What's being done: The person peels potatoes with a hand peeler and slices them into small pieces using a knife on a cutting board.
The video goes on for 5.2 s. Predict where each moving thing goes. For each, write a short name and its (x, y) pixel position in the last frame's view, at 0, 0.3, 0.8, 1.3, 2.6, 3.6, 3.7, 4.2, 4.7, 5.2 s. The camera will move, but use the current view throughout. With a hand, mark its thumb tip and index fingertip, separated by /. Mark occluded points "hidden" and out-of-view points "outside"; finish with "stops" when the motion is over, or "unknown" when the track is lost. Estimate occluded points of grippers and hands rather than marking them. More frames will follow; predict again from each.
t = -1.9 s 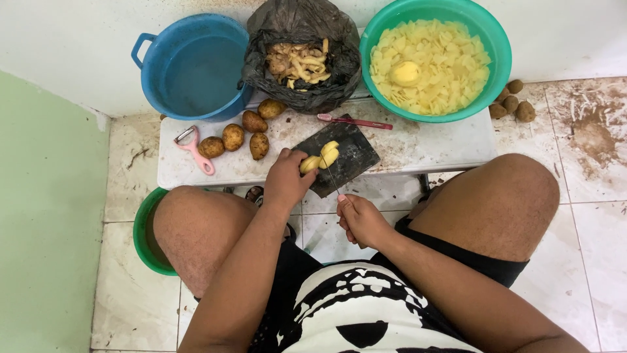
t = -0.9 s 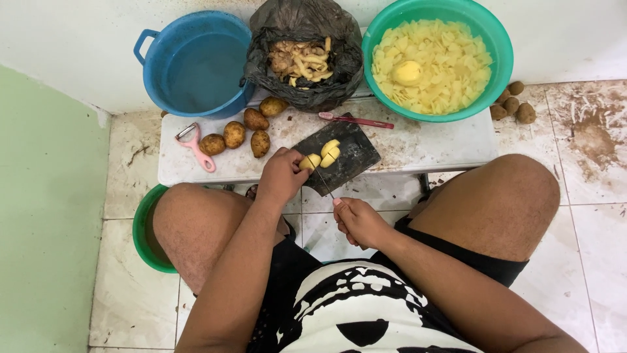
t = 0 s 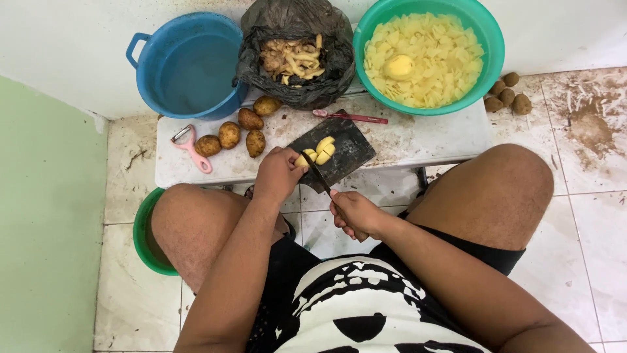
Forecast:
knife with wooden handle: (325, 186) (329, 190) (358, 167) (355, 168) (359, 164) (395, 152) stops
peeled potato piece: (303, 160) (303, 160) hidden hidden hidden (321, 171) (321, 171) (321, 171) (317, 170) (313, 169)
bunch of peeled potato chunks: (325, 150) (325, 150) (325, 148) (328, 148) (335, 144) (327, 153) (333, 144) (339, 118) (367, 103) (396, 87)
left hand: (304, 171)/(296, 161) (305, 171)/(297, 161) (327, 162)/(316, 135) (331, 158)/(326, 129) (332, 150)/(329, 131) (326, 155)/(325, 145) (334, 147)/(331, 141) (345, 124)/(346, 114) (317, 171)/(322, 155) (390, 98)/(390, 67)
right hand: (338, 192)/(335, 214) (346, 202)/(342, 220) (368, 172)/(358, 196) (365, 173)/(356, 198) (367, 169)/(358, 192) (399, 157)/(381, 176) stops

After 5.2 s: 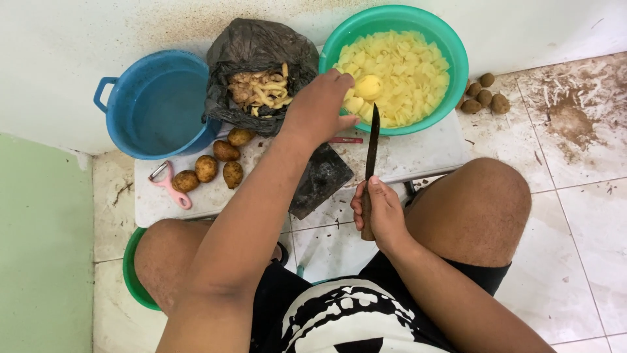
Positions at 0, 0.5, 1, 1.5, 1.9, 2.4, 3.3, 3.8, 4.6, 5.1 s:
knife with wooden handle: (370, 171) (336, 188) (344, 185) (350, 183) (323, 201) (313, 210) (317, 212) (321, 200) (314, 186) (309, 190)
peeled potato piece: (289, 192) (286, 191) (293, 189) (293, 189) (296, 184) (297, 181) (301, 183) (301, 184) (293, 169) (293, 169)
left hand: (353, 116)/(349, 86) (284, 198)/(281, 184) (278, 186)/(282, 172) (330, 122)/(327, 105) (299, 190)/(294, 184) (294, 187)/(293, 184) (297, 190)/(295, 187) (316, 217)/(293, 179) (299, 184)/(290, 167) (299, 179)/(292, 165)
right hand: (375, 176)/(359, 195) (342, 191)/(332, 211) (349, 188)/(339, 206) (356, 188)/(344, 207) (328, 205)/(324, 226) (319, 216)/(319, 240) (323, 217)/(322, 241) (327, 206)/(324, 225) (320, 188)/(314, 211) (315, 192)/(311, 216)

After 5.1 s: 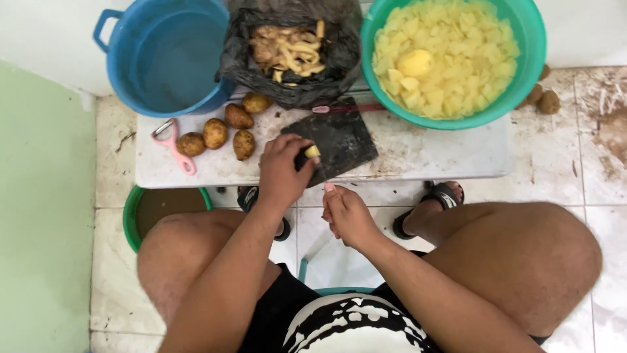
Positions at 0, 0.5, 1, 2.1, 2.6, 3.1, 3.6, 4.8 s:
left hand: (317, 163)/(311, 145) (310, 150)/(309, 138) stops

